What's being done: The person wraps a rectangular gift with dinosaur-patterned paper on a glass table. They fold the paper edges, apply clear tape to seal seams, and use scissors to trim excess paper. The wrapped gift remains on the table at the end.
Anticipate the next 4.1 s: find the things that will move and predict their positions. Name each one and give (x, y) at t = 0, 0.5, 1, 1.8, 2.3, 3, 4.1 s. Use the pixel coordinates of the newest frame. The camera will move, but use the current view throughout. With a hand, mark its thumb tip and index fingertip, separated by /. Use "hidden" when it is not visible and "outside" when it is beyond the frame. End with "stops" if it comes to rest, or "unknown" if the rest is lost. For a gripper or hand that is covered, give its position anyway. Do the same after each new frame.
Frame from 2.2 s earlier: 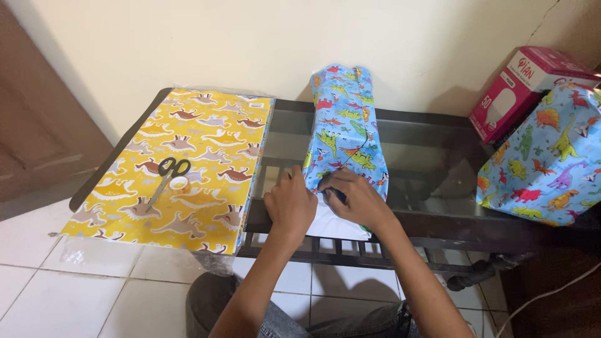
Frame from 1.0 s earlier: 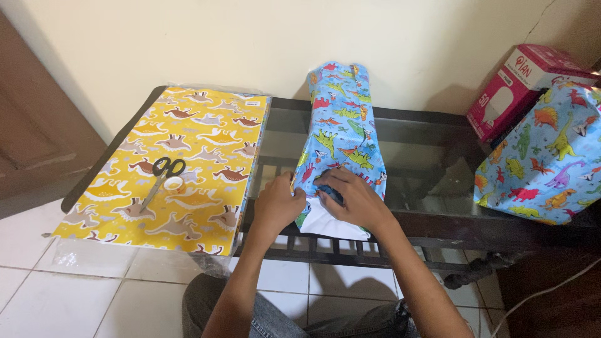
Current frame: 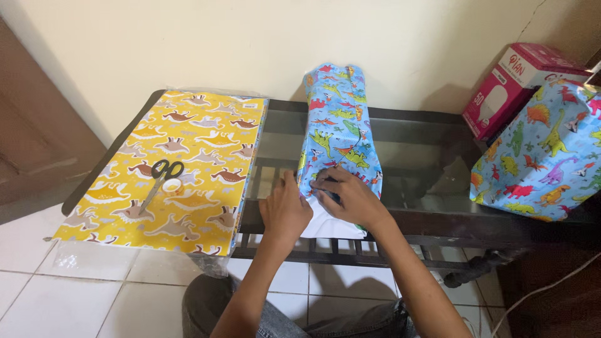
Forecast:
left hand: (303, 198)/(292, 176) (303, 193)/(291, 177) (301, 188)/(290, 177) (301, 191)/(290, 179) (300, 189)/(291, 177) (302, 190)/(291, 177) (361, 207)/(345, 178)
right hand: (320, 198)/(314, 188) (324, 184)/(318, 176) (324, 194)/(317, 187) (321, 181)/(307, 174) (325, 186)/(309, 171) (323, 184)/(308, 169) (367, 166)/(371, 161)

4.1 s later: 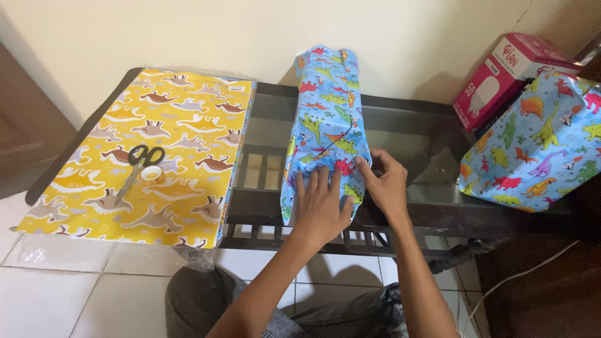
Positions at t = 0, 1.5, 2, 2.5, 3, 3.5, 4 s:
left hand: (351, 201)/(335, 171) (347, 197)/(329, 155) (347, 209)/(342, 162) (342, 214)/(347, 208) (341, 238)/(341, 235) (335, 229)/(344, 219) (341, 235)/(338, 232)
right hand: (358, 159)/(362, 154) (358, 178)/(366, 149) (354, 176)/(361, 151) stops

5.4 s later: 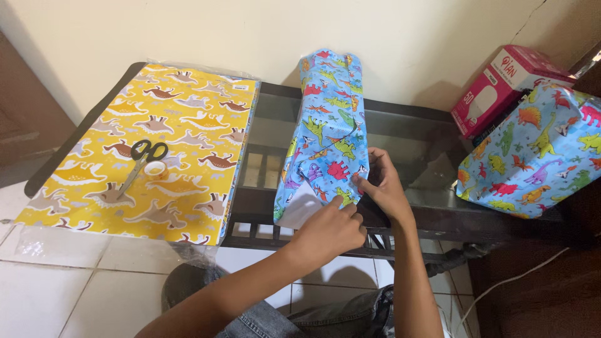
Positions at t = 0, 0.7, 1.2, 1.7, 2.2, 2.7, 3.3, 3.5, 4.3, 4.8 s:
left hand: (343, 233)/(344, 233) (342, 235)/(340, 233) (332, 242)/(333, 242) (351, 214)/(345, 181) (356, 209)/(341, 180) (345, 197)/(329, 171) (342, 198)/(320, 173) (343, 199)/(319, 175) (348, 199)/(338, 168) (347, 193)/(340, 161)
right hand: (352, 178)/(362, 154) (352, 179)/(361, 154) (351, 178)/(360, 153) (353, 169)/(360, 154) (351, 167)/(362, 158) (346, 175)/(360, 156) (345, 176)/(360, 156) (344, 175)/(358, 155) (353, 161)/(359, 158) (353, 152)/(361, 153)

